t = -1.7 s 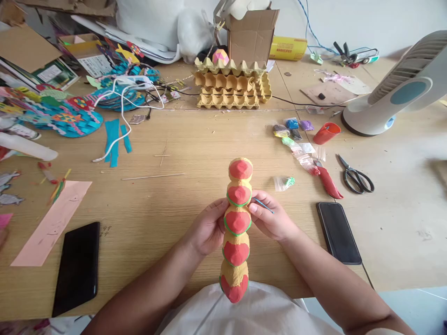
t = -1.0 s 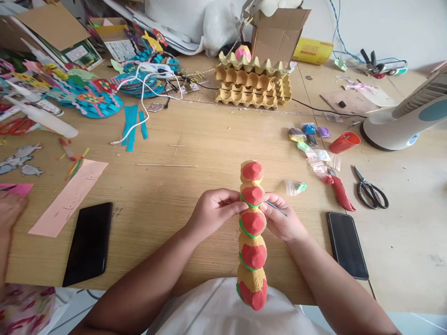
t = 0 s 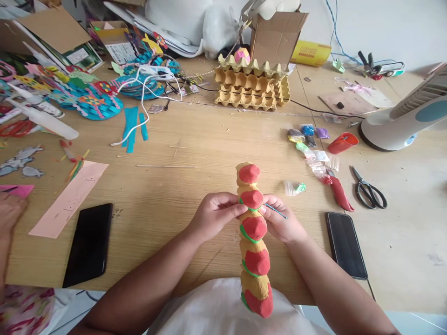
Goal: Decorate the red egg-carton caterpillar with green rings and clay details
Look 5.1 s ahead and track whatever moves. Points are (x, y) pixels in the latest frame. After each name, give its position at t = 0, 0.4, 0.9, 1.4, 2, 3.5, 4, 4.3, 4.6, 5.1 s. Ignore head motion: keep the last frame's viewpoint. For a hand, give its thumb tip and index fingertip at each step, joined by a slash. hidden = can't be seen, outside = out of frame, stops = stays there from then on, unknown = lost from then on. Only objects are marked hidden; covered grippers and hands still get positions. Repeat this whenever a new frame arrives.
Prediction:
red and yellow egg-carton caterpillar: (254, 232) (255, 232) (254, 232) (253, 230) (254, 230) (243, 217) (243, 218) (245, 220) (247, 221) (248, 222)
left hand: (247, 206)/(248, 209) (247, 206)/(250, 207) (242, 203)/(246, 208) (243, 201)/(248, 201) (242, 200)/(248, 205) (240, 195)/(242, 196) (240, 194)/(243, 196) (242, 196)/(245, 197) stops
right hand: (260, 207)/(257, 205) (261, 207)/(257, 204) (260, 207)/(257, 205) (260, 205)/(257, 204) (260, 206)/(258, 203) (275, 201)/(274, 205) (266, 205)/(271, 207) (263, 204)/(265, 207) (263, 207)/(262, 210) (260, 207)/(263, 211)

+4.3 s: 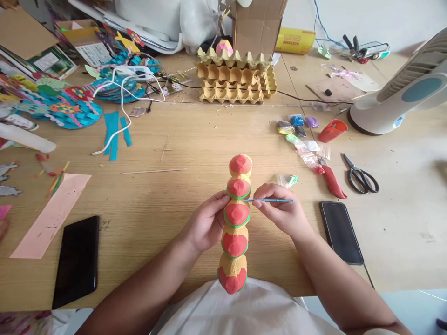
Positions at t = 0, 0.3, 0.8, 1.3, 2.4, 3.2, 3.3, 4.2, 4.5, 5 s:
thin blue sculpting tool: (268, 200) (269, 205) (269, 208) (271, 211) (271, 207) (271, 215) (271, 215) (272, 215) (271, 216) (275, 212)
right hand: (254, 200)/(257, 203) (254, 203)/(253, 207) (251, 204)/(254, 208) (252, 204)/(254, 209) (255, 205)/(260, 210) (253, 208)/(257, 213) (254, 208)/(258, 213) (254, 208)/(259, 214) (254, 209)/(257, 214) (256, 207)/(260, 213)

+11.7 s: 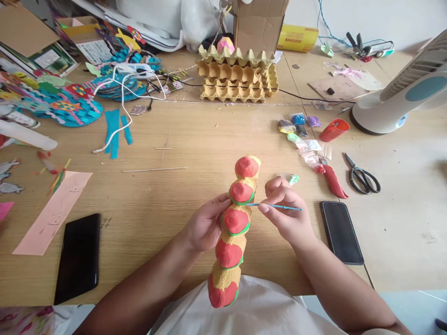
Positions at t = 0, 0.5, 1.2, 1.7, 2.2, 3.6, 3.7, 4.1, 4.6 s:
red and yellow egg-carton caterpillar: (235, 225) (235, 227) (236, 228) (237, 226) (240, 222) (244, 215) stops
thin blue sculpting tool: (275, 207) (274, 204) (271, 209) (273, 210) (272, 211) (270, 213) (269, 213) stops
right hand: (259, 203)/(266, 209) (261, 202)/(268, 208) (256, 206)/(261, 212) (255, 206)/(261, 213) (255, 206)/(260, 212) (255, 206)/(258, 210) (255, 205)/(259, 210) (255, 206)/(258, 211) (255, 208)/(258, 214)

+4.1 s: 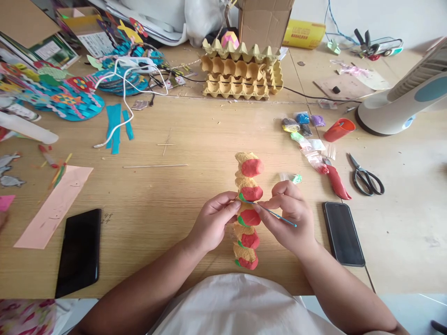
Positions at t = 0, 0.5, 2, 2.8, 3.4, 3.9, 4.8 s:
red and yellow egg-carton caterpillar: (247, 215) (249, 216) (254, 218) (243, 215) (244, 222) (242, 224) (240, 226)
thin blue sculpting tool: (272, 213) (272, 216) (277, 212) (284, 197) (277, 202) (274, 203) (278, 205)
left hand: (241, 201)/(243, 198) (241, 202)/(243, 199) (247, 208)/(252, 211) (235, 194)/(240, 193) (234, 194)/(242, 194) (233, 192)/(240, 201) (235, 195)/(240, 200)
right hand: (258, 205)/(261, 211) (257, 207)/(261, 213) (261, 205)/(269, 215) (266, 181)/(258, 187) (259, 198)/(257, 197) (255, 201)/(253, 201) (259, 197)/(255, 202)

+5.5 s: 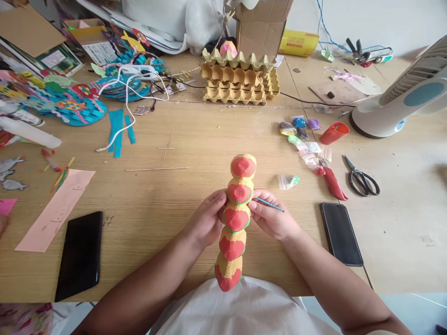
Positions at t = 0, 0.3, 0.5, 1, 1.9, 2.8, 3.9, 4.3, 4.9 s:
left hand: (226, 189)/(238, 197) (234, 200)/(240, 192) (234, 198)/(240, 195) (232, 194)/(234, 198) (235, 196)/(233, 201) (238, 198)/(238, 201) stops
right hand: (251, 203)/(248, 198) (254, 197)/(253, 193) (252, 197)/(249, 194) (260, 202)/(261, 204) (256, 202)/(259, 206) (253, 202)/(256, 202) (255, 203)/(257, 205) (256, 200)/(260, 202) (258, 203)/(262, 205)

